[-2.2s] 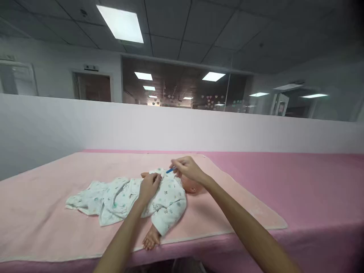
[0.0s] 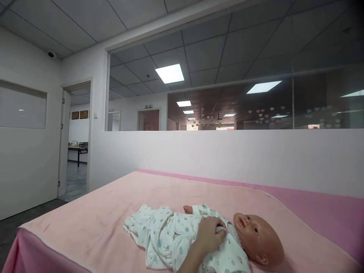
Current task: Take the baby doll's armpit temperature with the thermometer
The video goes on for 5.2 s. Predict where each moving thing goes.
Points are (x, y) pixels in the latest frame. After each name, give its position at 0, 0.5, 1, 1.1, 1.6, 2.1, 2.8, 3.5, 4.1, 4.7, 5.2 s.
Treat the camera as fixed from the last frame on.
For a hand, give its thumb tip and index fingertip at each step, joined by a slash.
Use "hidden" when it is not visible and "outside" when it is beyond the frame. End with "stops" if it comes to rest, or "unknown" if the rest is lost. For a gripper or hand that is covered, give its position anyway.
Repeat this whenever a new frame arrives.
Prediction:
white patterned baby gown: (185, 239) (182, 242) (182, 244) (182, 243) (174, 243) stops
left hand: (224, 232)/(228, 231) (223, 232)/(227, 233) (223, 232)/(226, 231) (223, 231)/(225, 231) (223, 231)/(226, 233) (221, 230)/(225, 233) (221, 234)/(225, 230) (218, 229)/(220, 227) (206, 231)/(210, 234) (208, 233)/(208, 233) (209, 238)/(210, 234)

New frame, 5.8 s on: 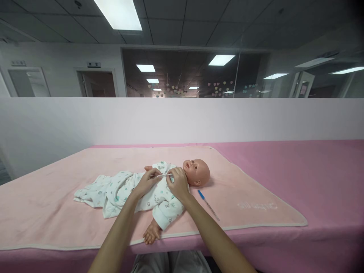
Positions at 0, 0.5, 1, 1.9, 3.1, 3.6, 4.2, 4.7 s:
left hand: (162, 176)/(162, 178) (162, 175)/(163, 176) (161, 176)/(162, 176) (161, 177)/(162, 177) (162, 177)/(162, 177) (152, 181)/(147, 186) (150, 183)/(147, 186) (149, 185)/(149, 186)

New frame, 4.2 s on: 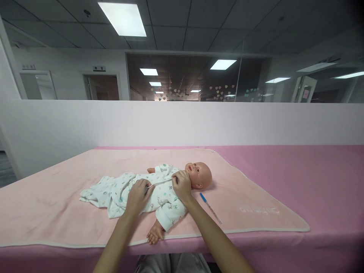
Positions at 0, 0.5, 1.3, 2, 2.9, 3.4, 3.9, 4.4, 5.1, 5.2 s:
thermometer stick with blue cap: (210, 208) (210, 208) (210, 208) (210, 208) (210, 208) (218, 200) hidden hidden hidden hidden
left hand: (153, 185)/(150, 188) (152, 186)/(152, 188) (152, 187)/(152, 188) (152, 187)/(153, 187) (171, 166)/(172, 170) (171, 169)/(170, 177) (166, 166)/(170, 170) (161, 172)/(164, 165) (161, 173)/(157, 171) (161, 173)/(157, 171)
right hand: (176, 178)/(173, 180) (176, 178)/(172, 180) (176, 178)/(172, 180) (176, 178)/(172, 180) (210, 205)/(210, 196) (228, 209)/(226, 209) (181, 172)/(176, 170) (175, 174)/(173, 175) (177, 175)/(173, 174) (178, 176)/(173, 174)

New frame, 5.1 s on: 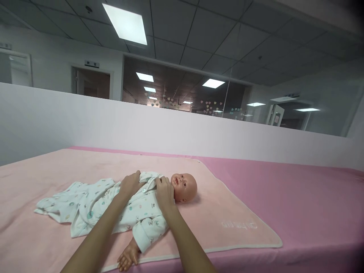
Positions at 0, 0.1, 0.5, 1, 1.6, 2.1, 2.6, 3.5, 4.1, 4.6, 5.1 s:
right hand: (162, 184)/(157, 183) (162, 185)/(157, 183) (169, 190)/(167, 190) (194, 172)/(192, 177) (191, 176)/(186, 176) stops

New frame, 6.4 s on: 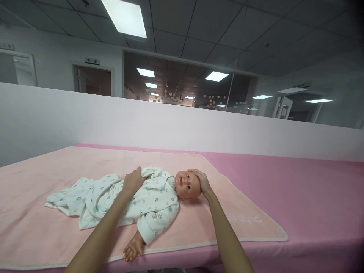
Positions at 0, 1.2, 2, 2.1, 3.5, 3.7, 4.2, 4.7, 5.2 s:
thermometer stick with blue cap: hidden hidden hidden hidden hidden hidden hidden (173, 172) (156, 170)
left hand: (146, 176)/(141, 175) (145, 175)/(141, 175) (145, 174)/(140, 172) (142, 174)/(137, 174) (139, 175)/(136, 176) (141, 176)/(139, 175) (155, 177)/(155, 177) (158, 183)/(158, 186) (152, 173)/(154, 172)
right hand: (194, 172)/(189, 172) (194, 172)/(189, 172) (197, 170)/(193, 171) (197, 170)/(193, 171) (164, 174)/(159, 173) (163, 175)/(159, 176) (166, 175)/(162, 175) (183, 167)/(181, 164) (171, 169)/(172, 168)

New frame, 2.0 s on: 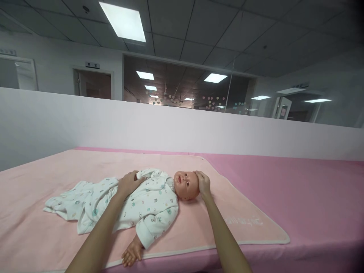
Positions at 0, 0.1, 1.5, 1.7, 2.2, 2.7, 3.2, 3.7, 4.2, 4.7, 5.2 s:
thermometer stick with blue cap: hidden hidden hidden hidden hidden (172, 174) (155, 172) (153, 173) (152, 173) stops
left hand: (144, 177)/(139, 174) (141, 177)/(137, 176) (138, 178)/(135, 179) (140, 179)/(138, 178) (154, 179)/(154, 179) (157, 185)/(157, 189) (151, 175)/(153, 175) (149, 174)/(148, 173) (148, 174)/(148, 176) (146, 173)/(147, 180) (147, 174)/(147, 180)
right hand: (196, 172)/(192, 173) (196, 172)/(192, 173) (163, 176)/(158, 175) (162, 177)/(158, 178) (165, 178)/(161, 177) (182, 169)/(180, 166) (170, 171)/(171, 170) (167, 173)/(168, 171) (168, 172)/(169, 169) (167, 172)/(167, 170) (167, 173)/(166, 171)

